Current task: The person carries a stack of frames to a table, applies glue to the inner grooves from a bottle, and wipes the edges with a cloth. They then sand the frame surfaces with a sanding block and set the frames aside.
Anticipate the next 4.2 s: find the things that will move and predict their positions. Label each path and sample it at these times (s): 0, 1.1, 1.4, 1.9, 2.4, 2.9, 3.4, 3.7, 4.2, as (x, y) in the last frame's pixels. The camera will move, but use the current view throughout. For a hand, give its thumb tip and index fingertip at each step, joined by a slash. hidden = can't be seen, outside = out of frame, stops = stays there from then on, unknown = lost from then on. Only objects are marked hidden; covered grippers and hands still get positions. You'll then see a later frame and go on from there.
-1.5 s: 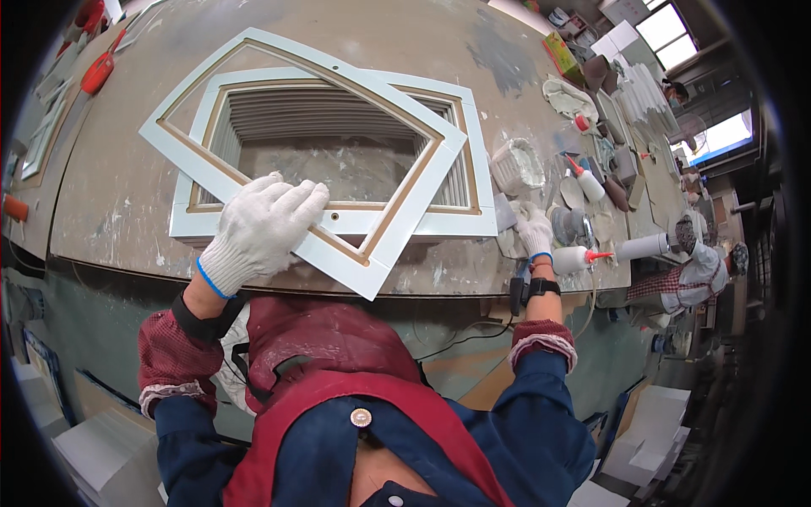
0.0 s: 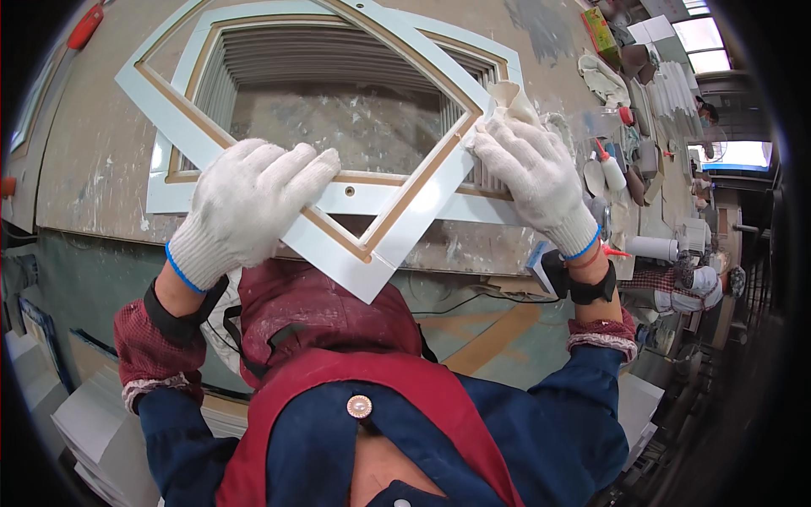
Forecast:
white rectangular frame with tan groove: (310, 114) (309, 108) (305, 110) (302, 117) (306, 111) (308, 109) (307, 111) (318, 110) (314, 85)
off-white wiping cloth: (507, 106) (515, 149) (431, 204) (443, 206) (463, 222) (467, 253) (458, 231) (483, 320) (546, 228)
left hand: (303, 205)/(325, 153) (297, 206)/(328, 156) (308, 199)/(330, 155) (308, 203)/(333, 151) (304, 200)/(332, 152) (307, 200)/(334, 154) (306, 200)/(334, 151) (303, 215)/(328, 152) (273, 205)/(276, 129)
right hand: (501, 163)/(483, 138) (503, 201)/(485, 169) (411, 280)/(383, 240) (412, 288)/(391, 247) (438, 287)/(414, 251) (442, 304)/(421, 265) (420, 293)/(408, 262) (480, 332)/(470, 302) (568, 228)/(597, 217)

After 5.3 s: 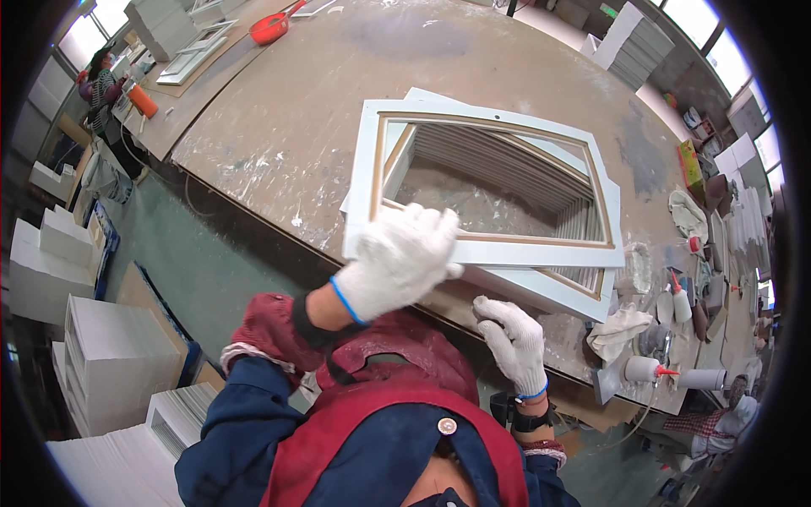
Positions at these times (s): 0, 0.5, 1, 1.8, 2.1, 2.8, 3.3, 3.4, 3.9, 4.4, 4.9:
white rectangular frame with tan groove: (488, 181) (502, 228) (504, 229) (537, 219) (529, 216) (520, 208) (542, 217) (531, 224) stops
white glue bottle with red nozzle: (644, 369) (644, 369) (644, 369) (644, 369) (644, 369) (656, 378) (580, 404) (546, 410) (538, 436) (552, 432) (549, 432)
left hand: (452, 269)/(452, 223) (427, 297)/(458, 251) (448, 327)/(471, 282) (531, 333)/(546, 293) (489, 415)/(500, 395) (426, 297)/(448, 315) (476, 333)/(489, 332) (476, 386)/(497, 362) (525, 437)/(556, 403) (533, 426)/(578, 397) (530, 423)/(576, 397)
right hand: (485, 327)/(482, 307) (475, 359)/(473, 305) (511, 352)/(515, 314) (585, 340)/(580, 321) (631, 378)/(637, 380) (654, 362)/(659, 372) (555, 418)/(604, 380) (521, 430)/(571, 385) (492, 463)/(582, 436) (502, 452)/(598, 430) (504, 452)/(592, 428)

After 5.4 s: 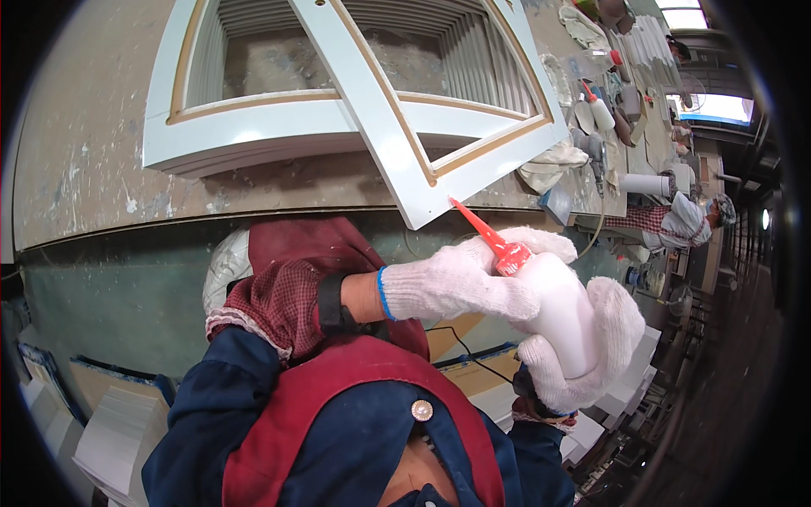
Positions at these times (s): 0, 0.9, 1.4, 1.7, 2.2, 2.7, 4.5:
white rectangular frame with tan groove: (424, 57) (424, 57) (424, 57) (431, 46) (393, 42) stops
white glue bottle with red nozzle: (554, 308) (555, 312) (577, 316) (599, 294) (607, 282) (611, 252) (600, 241)
left hand: (533, 318)/(559, 250) (537, 320)/(568, 257) (488, 314)/(506, 278) (374, 172)/(401, 176) (260, 174)/(300, 173) (578, 213)/(573, 204) (570, 203)/(573, 198)
right hand: (504, 355)/(594, 294) (521, 360)/(605, 295) (563, 362)/(622, 307) (586, 317)/(626, 292) (589, 304)/(628, 277) (573, 278)/(634, 240) (575, 266)/(637, 222)

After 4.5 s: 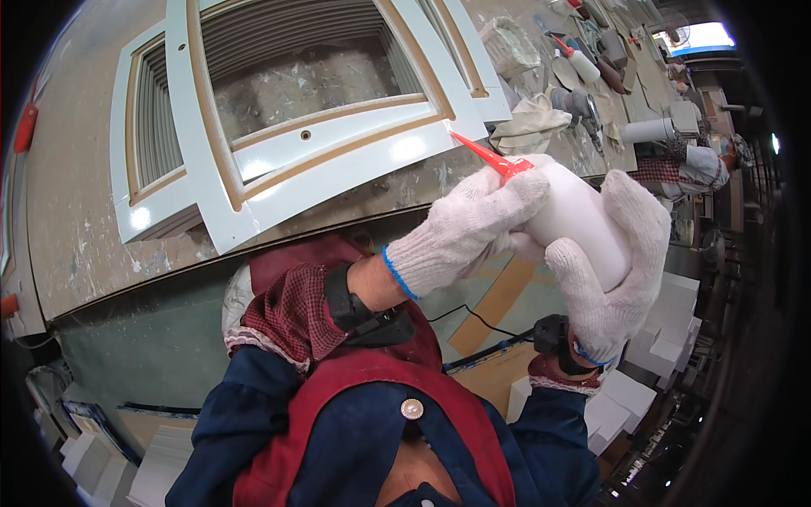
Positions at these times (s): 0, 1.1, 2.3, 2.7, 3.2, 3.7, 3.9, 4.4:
white rectangular frame with tan groove: (310, 70) (310, 70) (315, 59) (310, 68) (323, 35) (328, 45) (333, 43) (328, 35)
off-white wiping cloth: (531, 124) (531, 124) (531, 124) (514, 112) (541, 156) (318, 229) (370, 218) (308, 167)
white glue bottle with red nozzle: (568, 218) (487, 254) (572, 143) stops
left hand: (529, 178)/(544, 169) (479, 299)/(471, 241) (197, 207)/(231, 145) (217, 197)/(241, 130) (265, 158)/(288, 104) (291, 150)/(298, 98) (289, 151)/(295, 103) (281, 141)/(285, 102)
right hand: (549, 251)/(617, 183) (469, 278)/(500, 214) (568, 146)/(582, 143) (491, 121)/(515, 96) (551, 148)/(557, 99) (350, 200)/(308, 150) (397, 253)/(362, 218) (355, 210)/(325, 173)

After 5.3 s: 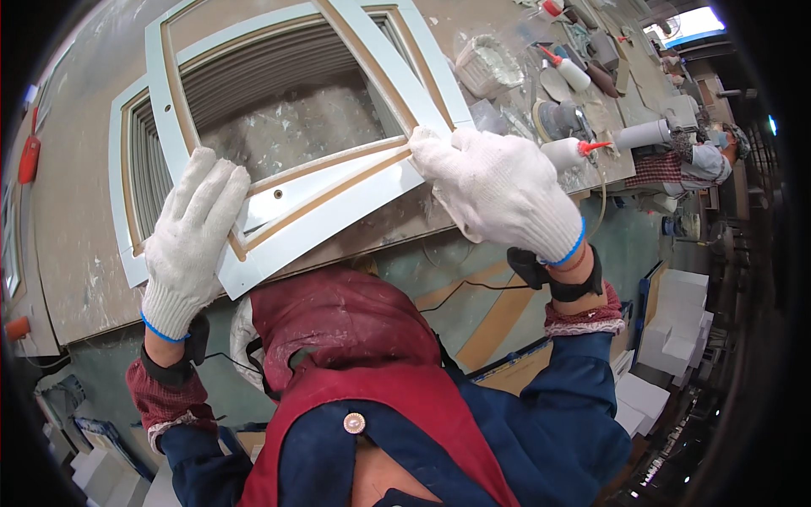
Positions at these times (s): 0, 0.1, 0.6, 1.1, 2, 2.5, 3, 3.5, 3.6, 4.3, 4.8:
white rectangular frame with tan groove: (289, 108) (282, 110) (285, 111) (281, 117) (301, 88) (300, 104) (291, 113) (288, 111) (295, 107) (290, 116) (304, 111)
off-white wiping cloth: (454, 203) (448, 202) (488, 252) (443, 210) (502, 208) (405, 174) (427, 257) (389, 274) (405, 283) (482, 182) (488, 182)
left hand: (226, 235)/(237, 172) (219, 237)/(232, 175) (216, 235)/(229, 179) (219, 232)/(232, 177) (289, 304)/(287, 228) (329, 196)/(331, 135) (337, 190)/(328, 137) (328, 192)/(330, 132) (331, 188)/(329, 134) (291, 238)/(317, 166) (292, 222)/(314, 168)
right hand: (449, 174)/(433, 147) (448, 175)/(429, 149) (477, 245)/(460, 218) (448, 210)/(436, 186) (510, 206)/(517, 159) (410, 179)/(397, 133) (443, 234)/(422, 201) (396, 268)/(382, 229) (414, 280)/(400, 238) (504, 143)/(532, 135) (501, 137)/(519, 116)

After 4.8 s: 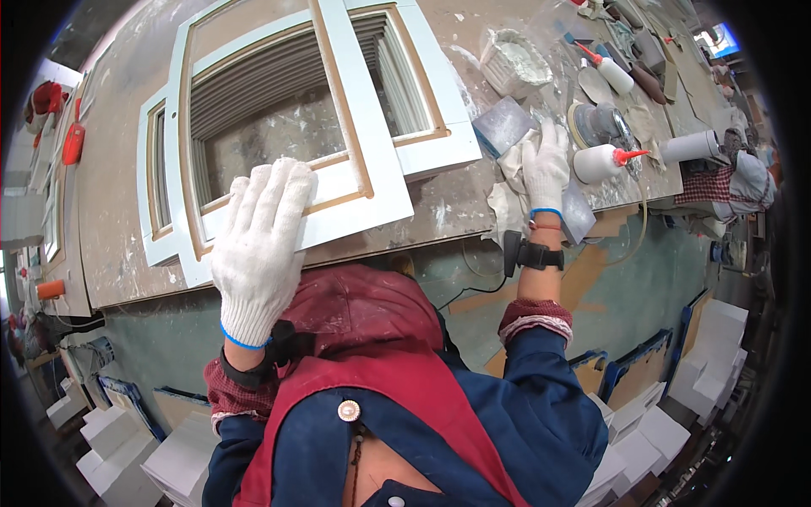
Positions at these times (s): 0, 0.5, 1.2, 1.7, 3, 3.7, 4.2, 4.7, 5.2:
white rectangular frame with tan groove: (272, 124) (276, 113) (256, 111) (246, 113) (245, 118) (248, 114) (272, 103) (291, 97) (296, 96)
blue-gray sanding block: (577, 213) (562, 199) (496, 144) (451, 72) (414, 108) (494, 91) (555, 192) (520, 160) (406, 150)
left hand: (284, 223)/(300, 173) (267, 234)/(290, 171) (363, 192)/(342, 123) (370, 173)/(358, 119) (374, 175)/(352, 114) (357, 182)/(347, 123) (328, 214)/(325, 142) (318, 218)/(316, 150) (348, 222)/(317, 145)
right hand: (529, 141)/(550, 120) (563, 215)/(583, 180) (488, 173)/(539, 99) (477, 91)/(506, 68) (439, 107)/(480, 88) (497, 91)/(538, 80) (547, 193)/(583, 163) (489, 192)/(545, 136) (406, 185)/(413, 111)

